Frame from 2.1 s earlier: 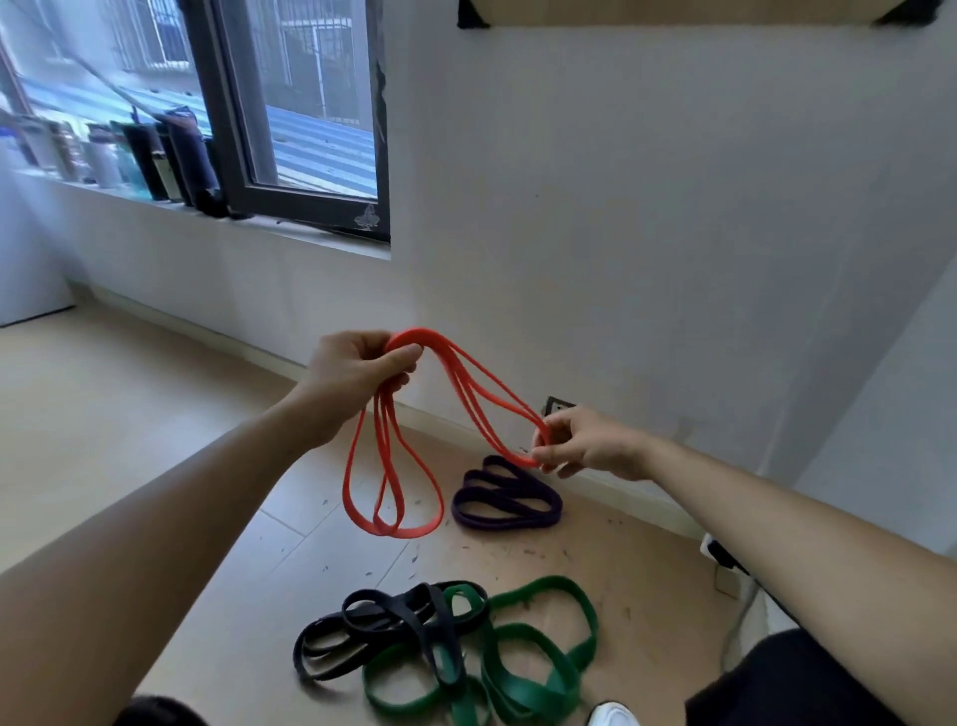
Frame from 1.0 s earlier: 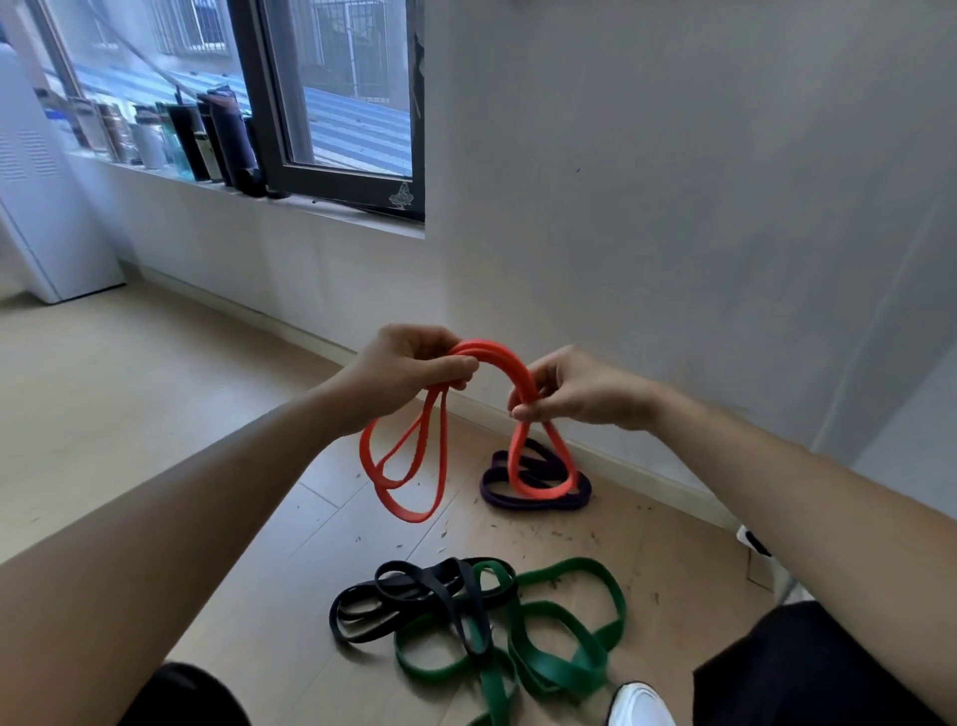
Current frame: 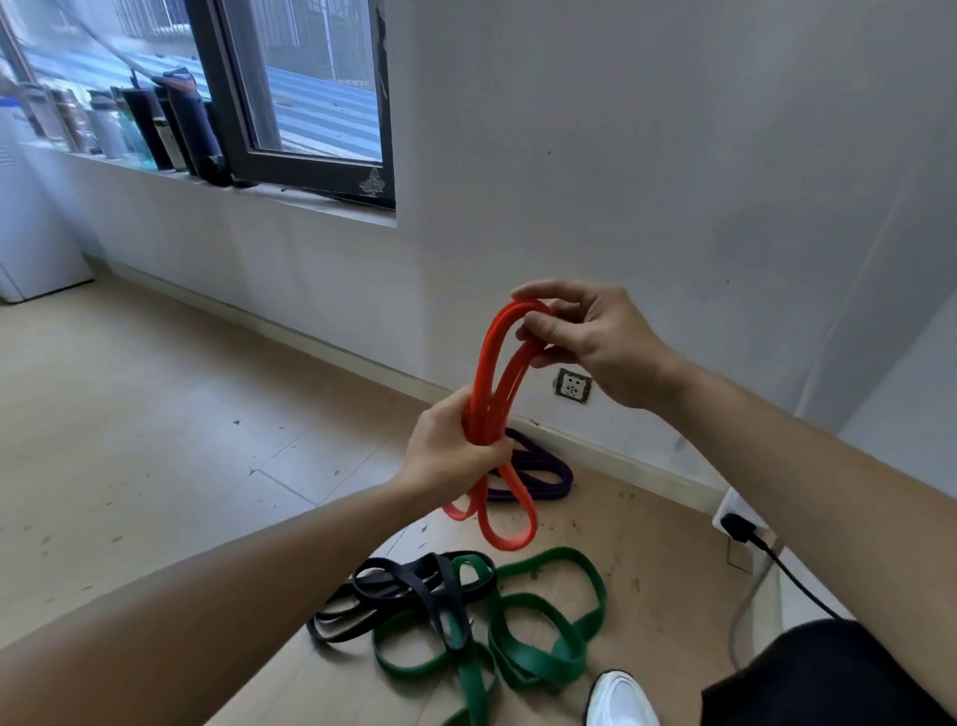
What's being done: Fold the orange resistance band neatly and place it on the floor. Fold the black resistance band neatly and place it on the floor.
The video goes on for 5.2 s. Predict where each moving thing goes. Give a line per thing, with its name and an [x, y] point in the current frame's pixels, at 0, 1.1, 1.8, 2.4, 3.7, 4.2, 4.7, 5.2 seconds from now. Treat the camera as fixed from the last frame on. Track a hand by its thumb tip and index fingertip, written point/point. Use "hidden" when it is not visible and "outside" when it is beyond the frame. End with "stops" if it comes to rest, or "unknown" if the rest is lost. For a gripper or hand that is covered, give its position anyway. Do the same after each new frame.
orange resistance band: [493, 412] [486, 495] [495, 522] stops
black resistance band: [404, 594] [404, 594] [404, 594] [402, 599] [333, 615] [364, 595] [371, 525] [393, 461]
left hand: [515, 445]/[504, 411] [461, 506]/[466, 495] [470, 532]/[468, 498] [443, 630]/[446, 579] [341, 547]/[337, 552] [366, 456]/[362, 460] [376, 354]/[372, 349] [398, 340]/[405, 322]
right hand: [532, 324]/[516, 303] [554, 494]/[547, 485] [543, 521]/[546, 509] [540, 620]/[532, 581] [415, 521]/[421, 518] [487, 487]/[481, 479] [464, 364]/[465, 360] [435, 361]/[432, 341]

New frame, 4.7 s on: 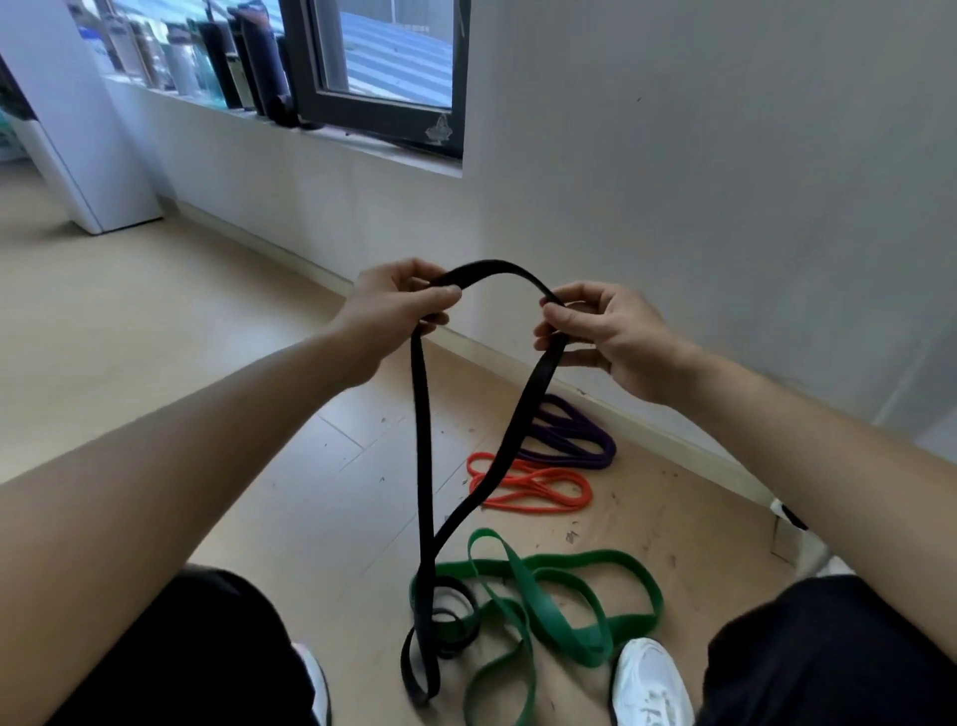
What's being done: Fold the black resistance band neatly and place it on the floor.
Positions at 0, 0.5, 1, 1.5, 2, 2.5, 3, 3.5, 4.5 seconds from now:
black resistance band: [434, 464] [464, 402] [509, 424] [496, 409] [546, 418] [563, 403] [541, 430] [526, 419] [557, 398]
left hand: [456, 295]/[452, 290] [486, 280]/[492, 263] [518, 246]/[522, 264] [473, 192]/[477, 207] [410, 277]/[419, 295] [483, 302]/[462, 239] [505, 324]/[515, 338] [483, 259]/[486, 284] [450, 323]/[474, 358]
right hand: [544, 313]/[543, 310] [525, 302]/[517, 285] [500, 316]/[493, 287] [480, 385]/[477, 364] [550, 309]/[542, 303] [547, 284]/[529, 261] [526, 351]/[513, 327] [518, 401]/[515, 390] [555, 323]/[535, 304]

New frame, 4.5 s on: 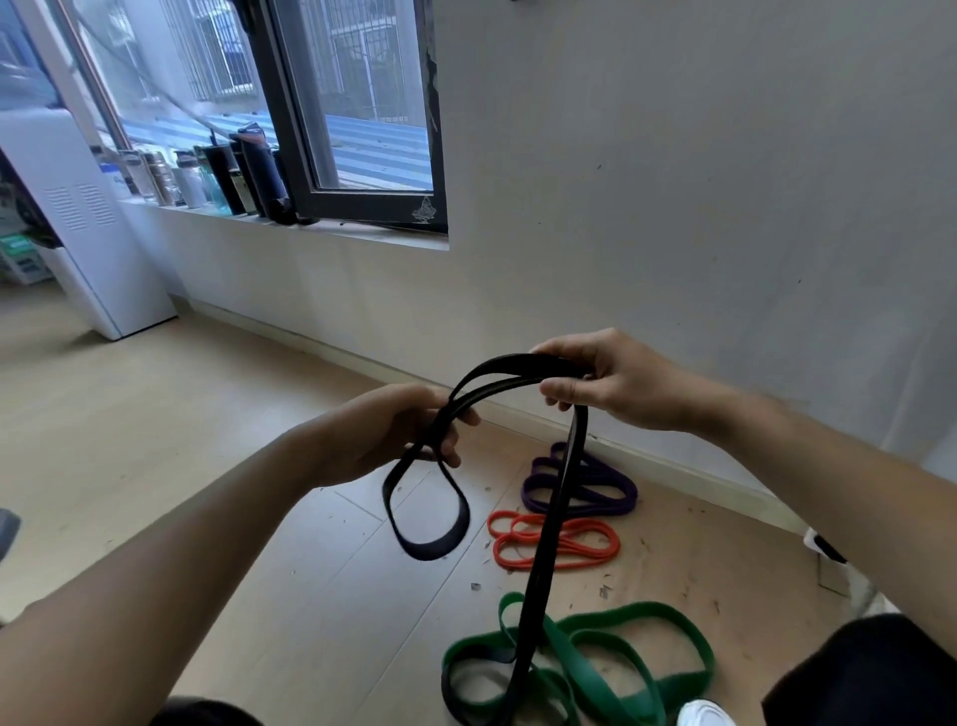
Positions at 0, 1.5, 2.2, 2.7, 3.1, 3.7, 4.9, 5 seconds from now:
black resistance band: [561, 457] [501, 465] [524, 479] [514, 452] [525, 380] [525, 456] [510, 422] [509, 412]
left hand: [448, 398]/[476, 427] [454, 354]/[469, 344] [494, 403]/[493, 417] [446, 338]/[457, 351] [406, 358]/[405, 375] [513, 406]/[513, 401] [442, 331]/[457, 350] [428, 341]/[436, 363]
right hand: [547, 386]/[527, 370] [486, 453]/[479, 441] [507, 414]/[497, 395] [507, 482]/[514, 472] [554, 374]/[537, 367] [522, 397]/[506, 380] [535, 451]/[528, 451] [538, 434]/[532, 437]

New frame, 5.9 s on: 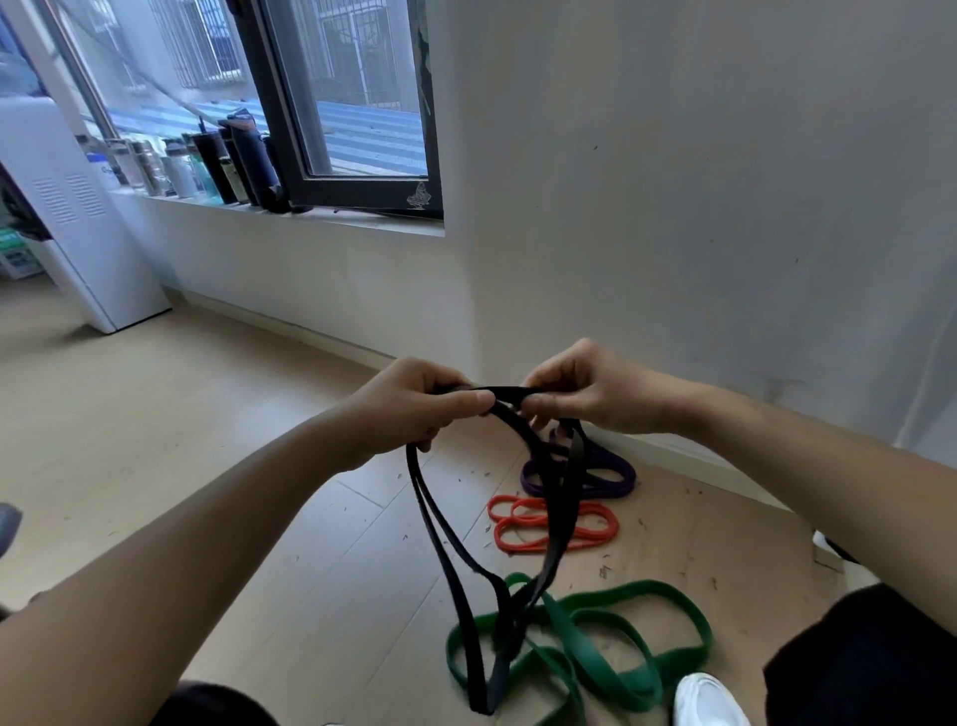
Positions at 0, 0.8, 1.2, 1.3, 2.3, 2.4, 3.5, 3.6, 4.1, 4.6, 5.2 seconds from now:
black resistance band: [501, 457] [501, 435] [490, 418] [495, 419] [467, 405] [464, 396] [438, 411] [445, 409] [446, 491] [464, 457] [500, 447]
left hand: [489, 398]/[491, 412] [472, 360]/[481, 367] [463, 386]/[466, 397] [490, 391]/[487, 407] [435, 311]/[432, 338] [419, 303]/[417, 330] [385, 337]/[382, 361] [387, 338]/[386, 359] [464, 364]/[463, 379] [464, 403]/[468, 390] [487, 355]/[490, 333]
right hand: [525, 404]/[514, 412] [493, 416]/[492, 413] [527, 384]/[511, 386] [517, 402]/[503, 397] [496, 431]/[493, 426] [517, 436]/[507, 427] [591, 424]/[598, 412] [593, 432]/[593, 417] [539, 426]/[518, 407] [488, 366]/[480, 363] [518, 379]/[508, 369]

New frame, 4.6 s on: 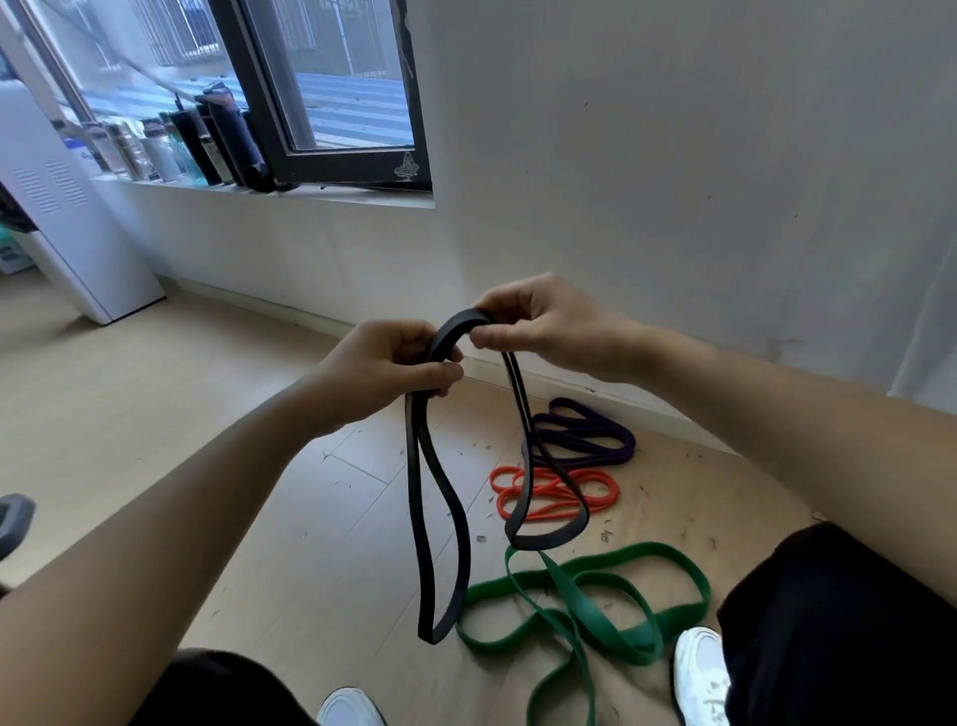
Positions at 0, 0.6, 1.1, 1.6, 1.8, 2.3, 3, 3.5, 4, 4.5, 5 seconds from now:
black resistance band: [456, 427] [491, 415] [489, 422] [516, 424] [521, 414] [539, 374] [542, 350] [512, 358] [510, 364] [524, 376] [520, 378]
left hand: [453, 373]/[458, 360] [473, 322]/[477, 300] [487, 356]/[487, 336] [498, 344]/[498, 316] [532, 364]/[529, 331] [561, 356]/[571, 353] [552, 376]/[552, 380] [513, 353]/[526, 350] [512, 364]/[522, 362] [499, 381]/[500, 376] [518, 370]/[532, 352]
right hand: [476, 334]/[469, 332] [507, 347]/[497, 337] [516, 320]/[507, 312] [515, 317]/[496, 296] [527, 284]/[508, 260] [593, 205]/[569, 187] [683, 170]/[672, 161] [642, 373]/[622, 359] [526, 370]/[516, 358] [538, 363]/[541, 358] [542, 346]/[533, 342]

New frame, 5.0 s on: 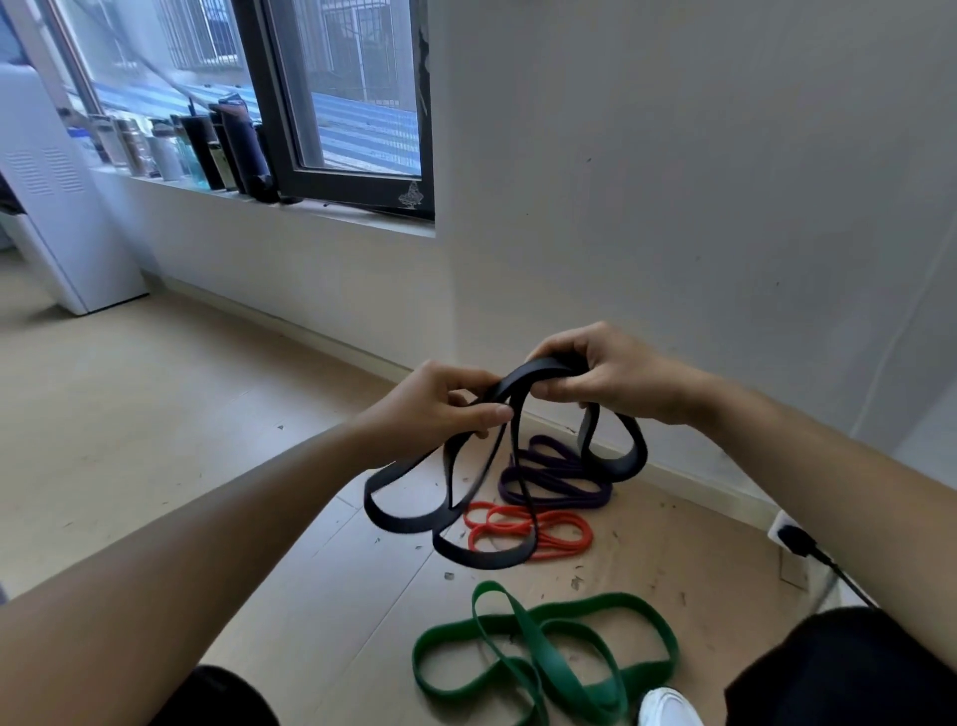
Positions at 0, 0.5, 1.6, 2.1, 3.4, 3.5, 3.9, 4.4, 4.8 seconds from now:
black resistance band: [508, 419] [516, 421] [514, 415] [510, 399] [523, 435] [521, 442] [513, 411] [506, 475] [509, 523]
left hand: [507, 411]/[522, 394] [517, 390]/[529, 392] [500, 419]/[509, 412] [514, 382]/[522, 378] [502, 420]/[514, 411] [518, 424]/[526, 393] [540, 425]/[537, 399] [508, 486]/[518, 461] [509, 541]/[518, 500]
right hand: [534, 390]/[525, 385] [532, 370]/[522, 369] [537, 377]/[534, 387] [546, 343]/[531, 355] [556, 384]/[529, 356] [555, 373]/[524, 339] [560, 328]/[538, 304] [557, 483]/[546, 431] [545, 537]/[536, 505]

